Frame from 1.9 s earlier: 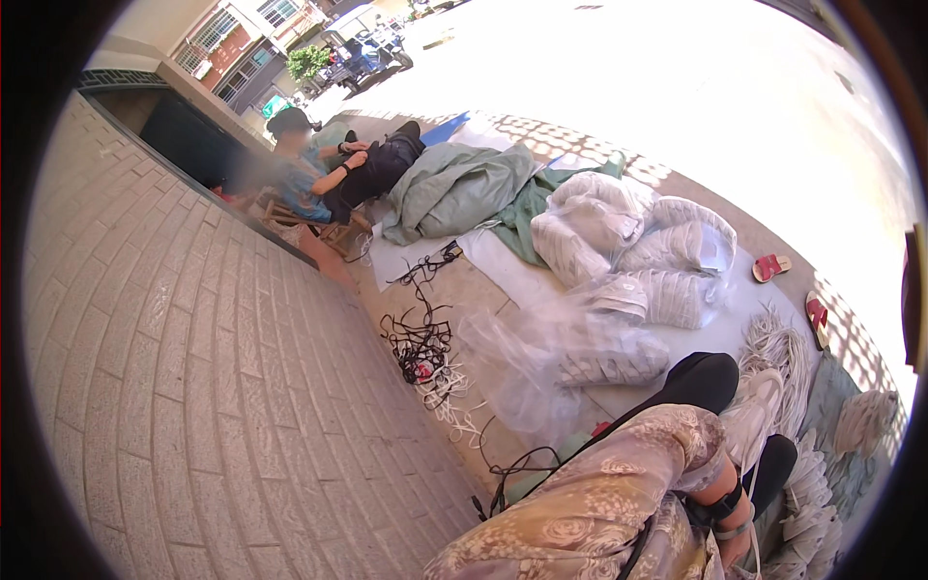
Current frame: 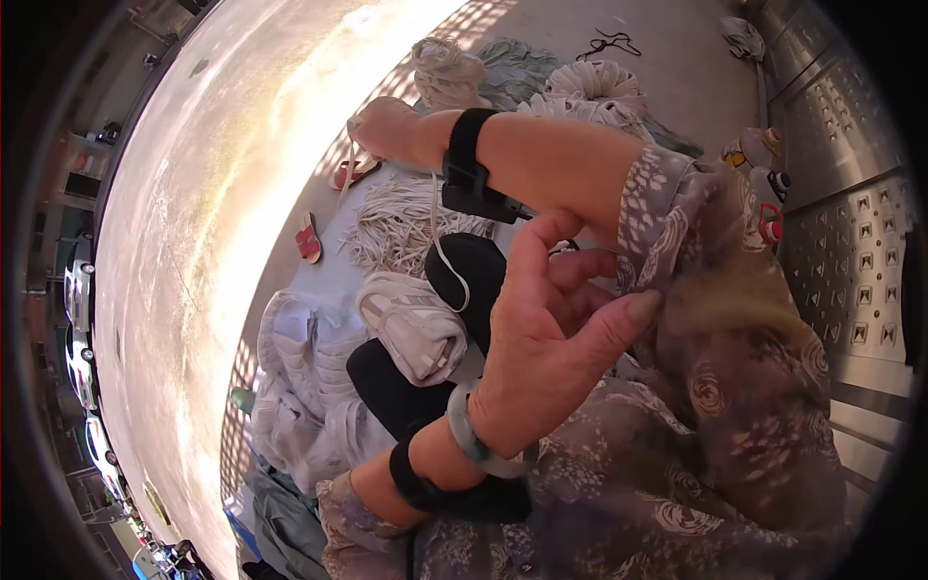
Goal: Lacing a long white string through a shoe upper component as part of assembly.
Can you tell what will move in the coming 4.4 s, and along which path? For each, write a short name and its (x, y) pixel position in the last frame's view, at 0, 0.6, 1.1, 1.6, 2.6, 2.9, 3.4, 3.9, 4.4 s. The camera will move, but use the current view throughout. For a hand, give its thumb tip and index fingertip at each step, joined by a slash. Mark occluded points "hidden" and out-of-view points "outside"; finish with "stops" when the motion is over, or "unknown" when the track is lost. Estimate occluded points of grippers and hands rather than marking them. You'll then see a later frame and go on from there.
long white shoelace: (439, 239) hidden hidden hidden (292, 292) (293, 288) (303, 257) (305, 264) (402, 264)
left hand: (637, 306)/(607, 241) (607, 489)/(656, 447) (597, 545)/(649, 506) outside/(703, 566) outside outside/(651, 573) (685, 549)/(738, 468) (707, 549)/(729, 502) (699, 530)/(683, 513)

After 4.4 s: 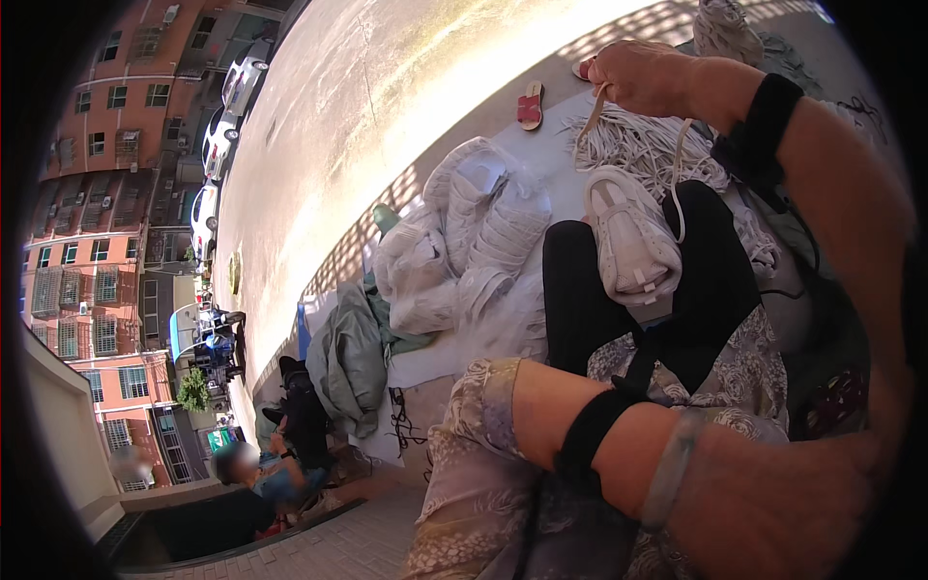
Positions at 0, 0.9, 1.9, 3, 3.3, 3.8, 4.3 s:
white shoe upper: (632, 238) (624, 236) (621, 239) (629, 221) (625, 220) (630, 227) (628, 228)
long white shoelace: (677, 174) (625, 199) (693, 243) (709, 216) (703, 217) (636, 221) (632, 224)
right hand: (606, 95)/(614, 94) (660, 249)/(678, 245) (725, 240)/(717, 225) (644, 275)/(647, 263) (652, 280)/(648, 275) (662, 224)/(660, 222) (653, 220)/(654, 219)

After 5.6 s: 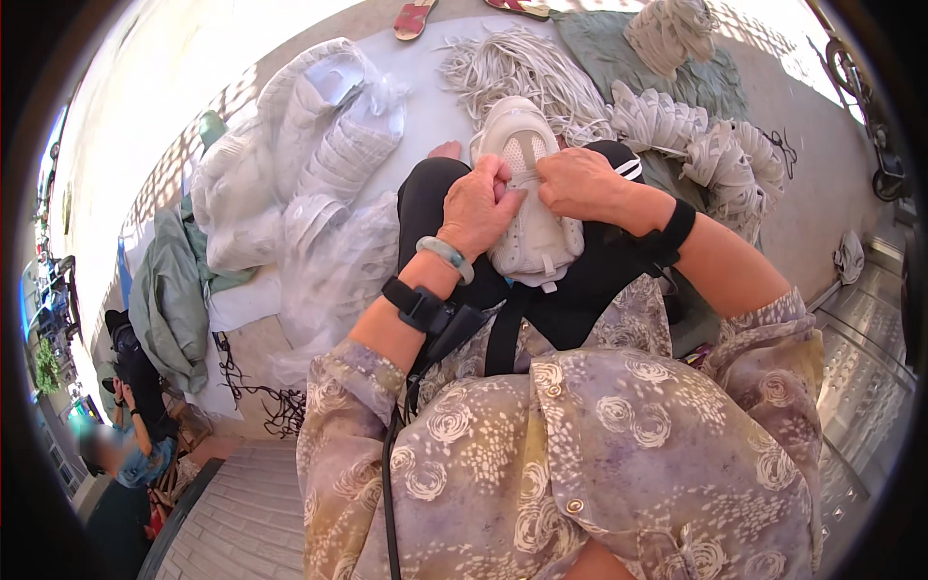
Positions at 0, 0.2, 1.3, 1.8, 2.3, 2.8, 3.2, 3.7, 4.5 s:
long white shoelace: (523, 181) (524, 181) (521, 176) (525, 175) (518, 177) (520, 179) (521, 176) (512, 187) (547, 180)
left hand: (519, 194)/(502, 180) (521, 194)/(503, 179) (516, 191)/(498, 179) (511, 189)/(498, 180) (512, 191)/(497, 181) (517, 196)/(517, 180) (514, 188)/(509, 185) (421, 210)/(413, 216) (481, 207)/(486, 189)
right hand: (550, 191)/(553, 187) (550, 189)/(555, 185) (549, 184)/(547, 175) (556, 186)/(553, 176) (542, 189)/(536, 174) (537, 186)/(533, 182) (540, 189)/(532, 179) (587, 188)/(585, 174) (619, 182)/(618, 169)

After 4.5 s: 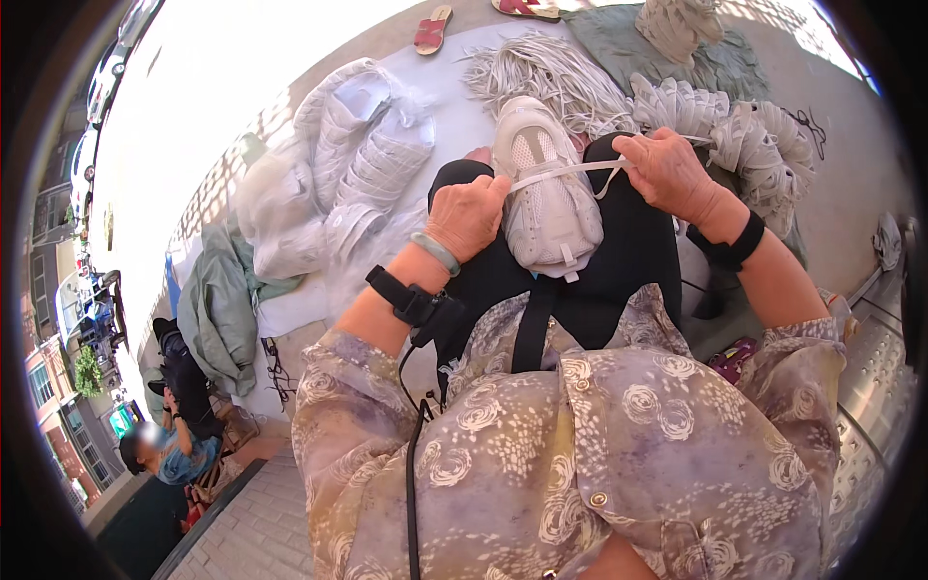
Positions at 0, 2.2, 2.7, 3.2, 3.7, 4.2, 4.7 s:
long white shoelace: (558, 171) (514, 199) (536, 162) (509, 171) (535, 178) stops

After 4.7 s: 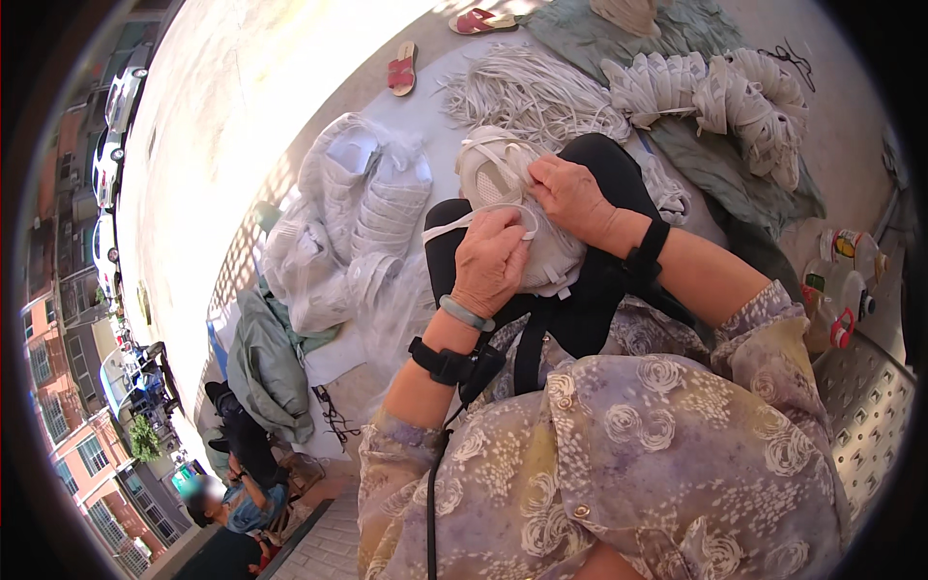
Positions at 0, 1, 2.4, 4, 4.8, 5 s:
white shoe upper: (522, 204) (525, 210) (525, 211) (522, 223) (518, 217) (515, 215)
long white shoelace: (508, 203) (493, 215) (514, 202) (486, 214) stops
left hand: (525, 240)/(523, 231) (443, 251)/(452, 255) (489, 214)/(483, 213) (508, 238)/(484, 216) (478, 208)/(475, 219) (476, 212)/(473, 221)
right hand: (534, 183)/(536, 182) (539, 186)/(534, 185) (574, 212)/(556, 205) (516, 214)/(511, 206) (521, 225)/(510, 220) (524, 234)/(511, 230)

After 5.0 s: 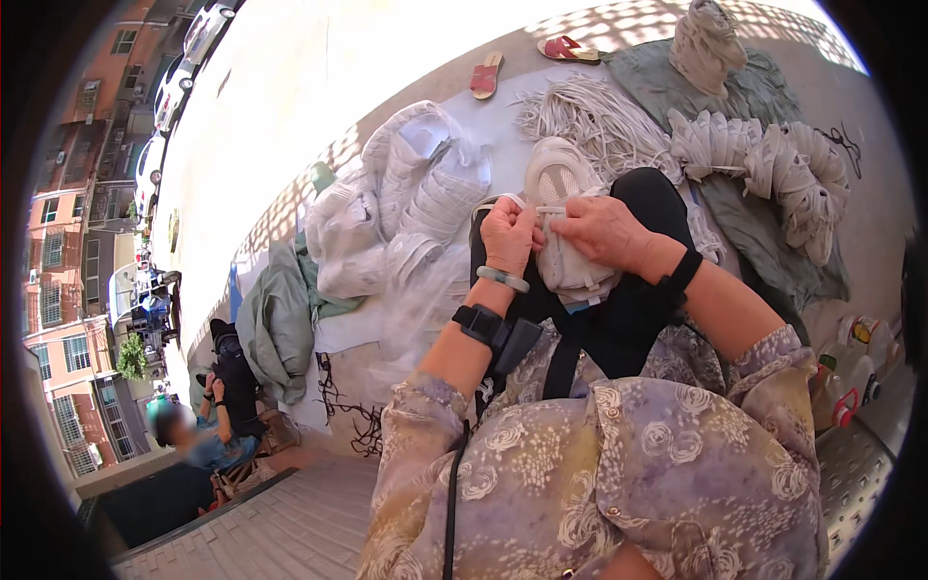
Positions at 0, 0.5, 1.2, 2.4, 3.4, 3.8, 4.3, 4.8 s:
left hand: (533, 206)/(528, 214) (537, 208)/(541, 205) (536, 206)/(537, 202) (557, 228)/(532, 204) (541, 232)/(533, 220) (542, 235)/(542, 213) (545, 222)/(550, 210) (554, 221)/(560, 214)
right hand: (572, 234)/(561, 228) (579, 231)/(576, 223) (584, 227)/(565, 208) (581, 220)/(565, 205) (558, 226)/(556, 211) (555, 226)/(561, 206) (564, 219)/(568, 199) (567, 222)/(575, 216)

